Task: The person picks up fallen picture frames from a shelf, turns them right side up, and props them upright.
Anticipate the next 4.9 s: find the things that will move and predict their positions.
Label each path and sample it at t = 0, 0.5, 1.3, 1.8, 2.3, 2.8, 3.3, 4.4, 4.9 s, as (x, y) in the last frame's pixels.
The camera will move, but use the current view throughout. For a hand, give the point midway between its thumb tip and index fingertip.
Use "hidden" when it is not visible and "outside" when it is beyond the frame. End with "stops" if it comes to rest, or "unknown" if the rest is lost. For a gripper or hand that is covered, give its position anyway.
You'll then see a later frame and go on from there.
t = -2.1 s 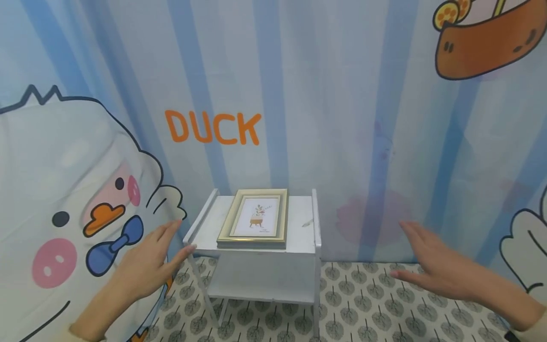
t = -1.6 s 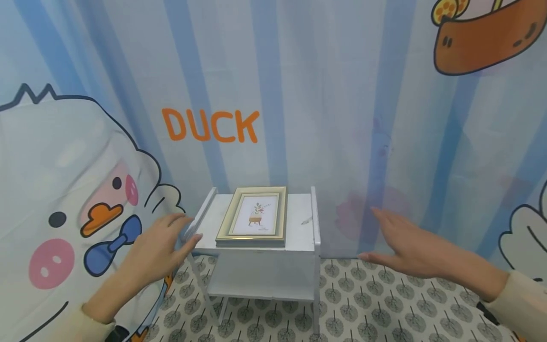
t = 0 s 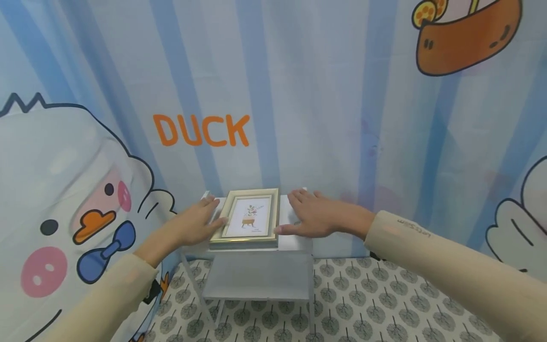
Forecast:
gold picture frame with plant print: (248, 217) (248, 217) (247, 217) (248, 217) (247, 217) (248, 212) (248, 206) (248, 193) (248, 190)
left hand: (227, 206) (232, 205) (236, 208) (234, 204) (233, 204) (230, 196) (226, 189) (222, 179) (222, 178)
right hand: (281, 207) (274, 200) (272, 205) (267, 206) (267, 207) (268, 208) (271, 194) (274, 177) (274, 175)

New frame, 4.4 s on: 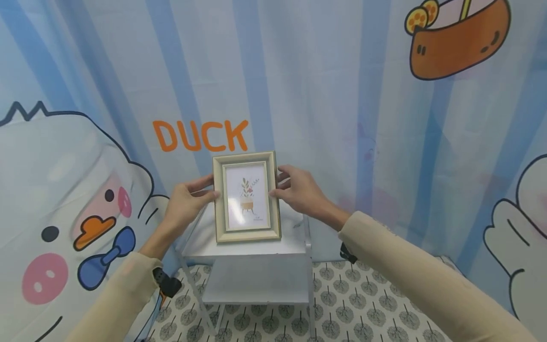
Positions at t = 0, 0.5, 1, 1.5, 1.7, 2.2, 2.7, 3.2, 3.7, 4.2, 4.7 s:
gold picture frame with plant print: (247, 197) (247, 194) (245, 196) (245, 196) (246, 195) (248, 195) (251, 195) (253, 195) (256, 196) stops
left hand: (222, 183) (221, 182) (218, 186) (218, 187) (218, 188) (222, 192) (230, 196) (241, 200) (250, 200) (255, 199) (256, 200)
right hand: (273, 180) (273, 179) (273, 179) (271, 177) (271, 176) (272, 171) (271, 168) (268, 166) (265, 164) (262, 161) (264, 151)

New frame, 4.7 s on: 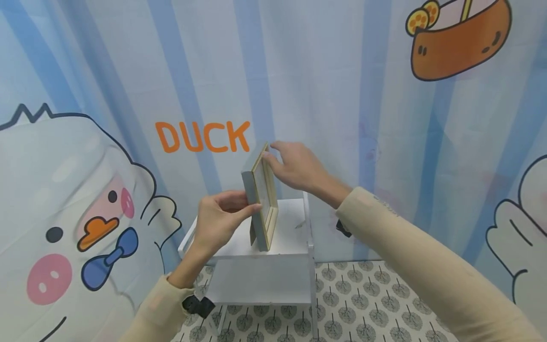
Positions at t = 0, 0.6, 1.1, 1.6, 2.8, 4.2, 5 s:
gold picture frame with plant print: (262, 197) (264, 200) (264, 200) hidden (256, 201) (248, 202) (249, 200)
left hand: (259, 200) (264, 200) (258, 199) (253, 206) (246, 214) (230, 216) (233, 217)
right hand: (266, 152) (249, 155) unknown

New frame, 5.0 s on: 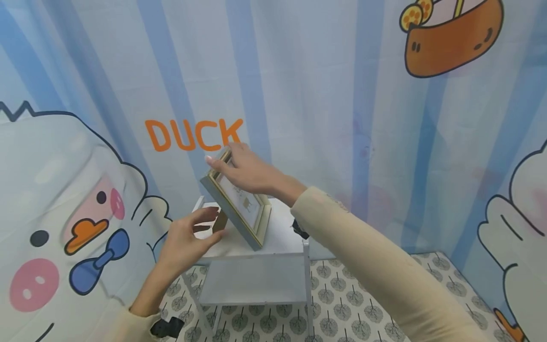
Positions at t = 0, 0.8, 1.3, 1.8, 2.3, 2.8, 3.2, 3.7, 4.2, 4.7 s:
left hand: (227, 217) (235, 212) (234, 210) (225, 209) (216, 205) (215, 201) (217, 197) (218, 195) (219, 196) (205, 200)
right hand: (221, 161) (250, 170) (250, 176) (258, 181) (265, 186) (268, 188) (272, 192) (274, 194) (274, 193) (301, 185)

